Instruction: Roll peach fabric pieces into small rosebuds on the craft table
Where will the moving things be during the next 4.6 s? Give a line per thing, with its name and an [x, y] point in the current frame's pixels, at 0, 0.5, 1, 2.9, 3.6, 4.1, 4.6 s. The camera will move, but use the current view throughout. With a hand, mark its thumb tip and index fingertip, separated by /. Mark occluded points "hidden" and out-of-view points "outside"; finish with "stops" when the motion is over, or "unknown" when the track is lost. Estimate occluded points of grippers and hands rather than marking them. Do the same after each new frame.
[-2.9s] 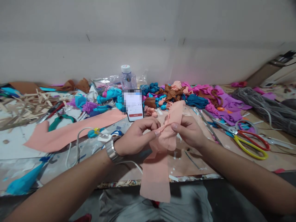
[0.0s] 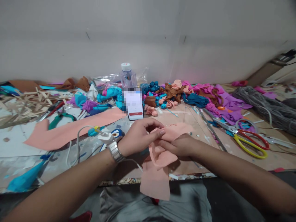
long peach fabric strip: [161, 158] [161, 158] [160, 158] [157, 150] [159, 158] stops
left hand: [165, 131]/[165, 128] [164, 126]/[160, 118] [160, 122]/[160, 124] [157, 117]/[157, 122] [163, 125]/[163, 128] stops

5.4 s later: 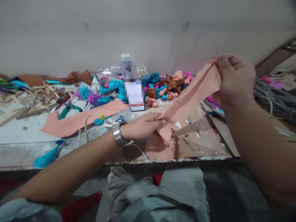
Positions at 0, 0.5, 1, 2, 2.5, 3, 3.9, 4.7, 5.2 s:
long peach fabric strip: [172, 116] [158, 110] [147, 147] [153, 143] [158, 133] [164, 131] [163, 137] [163, 135] [164, 141]
left hand: [171, 123]/[173, 129] [140, 112]/[148, 108] [135, 132]/[141, 131] [90, 155]/[76, 155] [92, 157]/[85, 160] [99, 156]/[103, 149] [101, 163]/[106, 140] [96, 165]/[97, 137] [113, 160]/[111, 138]
right hand: [220, 53]/[212, 62] [177, 169]/[172, 121] [173, 151]/[172, 150] [199, 128]/[199, 128] [209, 119]/[221, 116] [218, 115]/[220, 113] [218, 126]/[216, 114] [220, 128]/[221, 110] [208, 121]/[212, 110]

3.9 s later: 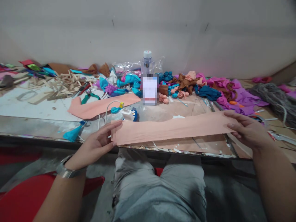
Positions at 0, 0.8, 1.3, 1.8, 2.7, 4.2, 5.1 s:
long peach fabric strip: [172, 128] [172, 127] [172, 133] [169, 134] [137, 127] [140, 131] [141, 129]
left hand: [119, 141]/[123, 124] [114, 142]/[116, 120] [129, 140]/[126, 123] [125, 143]/[125, 123] [97, 135]/[99, 118] [186, 130]/[182, 134] [196, 155]/[192, 136]
right hand: [225, 125]/[225, 114] [228, 127]/[231, 112] [216, 121]/[221, 110] [156, 164]/[154, 140] [177, 154]/[176, 135] [193, 131]/[193, 123] [194, 127]/[192, 127]

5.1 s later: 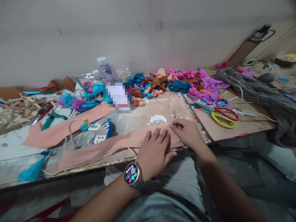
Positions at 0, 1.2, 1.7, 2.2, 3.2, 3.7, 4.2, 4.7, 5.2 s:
left hand: [177, 153]/[171, 134] [179, 148]/[172, 131] [177, 147]/[172, 132] [173, 145]/[171, 131] [168, 142]/[169, 128] [172, 146]/[171, 130] [173, 145]/[171, 129] [169, 146]/[170, 133] [170, 145]/[171, 129]
right hand: [171, 125]/[170, 125] [172, 126]/[170, 126] [170, 127]/[168, 127] [170, 127]/[166, 126] [174, 128]/[166, 127] [176, 126]/[170, 124] [173, 128]/[166, 125] [174, 130]/[166, 127] [174, 130]/[167, 127]

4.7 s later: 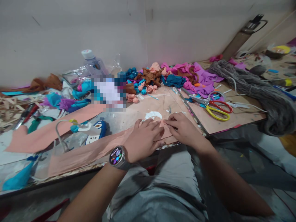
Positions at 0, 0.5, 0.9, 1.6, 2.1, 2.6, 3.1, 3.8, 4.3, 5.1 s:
long peach fabric strip: [110, 143] [111, 143] [111, 142] [107, 144] [106, 145] [125, 136] [125, 133] [125, 136] stops
left hand: [164, 142]/[165, 130] [166, 142]/[166, 125] [169, 141]/[165, 123] [156, 128]/[156, 122] [158, 130]/[156, 121] [154, 110]/[152, 114] [150, 105]/[150, 109] [152, 108]/[152, 111] [149, 104]/[149, 111] [152, 106]/[151, 112]
right hand: [169, 126]/[162, 123] [169, 126]/[162, 123] [170, 126]/[162, 123] [168, 122]/[164, 121] [163, 122]/[162, 124] [159, 110]/[157, 112] [153, 106]/[153, 111] [154, 107]/[157, 113] [152, 109]/[156, 112] [153, 110]/[156, 113]

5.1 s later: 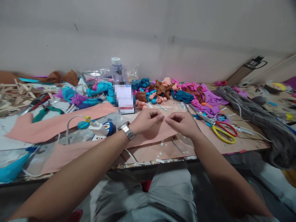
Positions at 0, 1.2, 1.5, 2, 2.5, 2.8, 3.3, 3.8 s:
right hand: [165, 120]/[166, 123] [166, 118]/[167, 122] [166, 119]/[167, 121] [166, 117]/[167, 119] [165, 118]/[166, 118] [166, 118]/[166, 117] [168, 118]/[165, 118] [170, 119]/[164, 119]

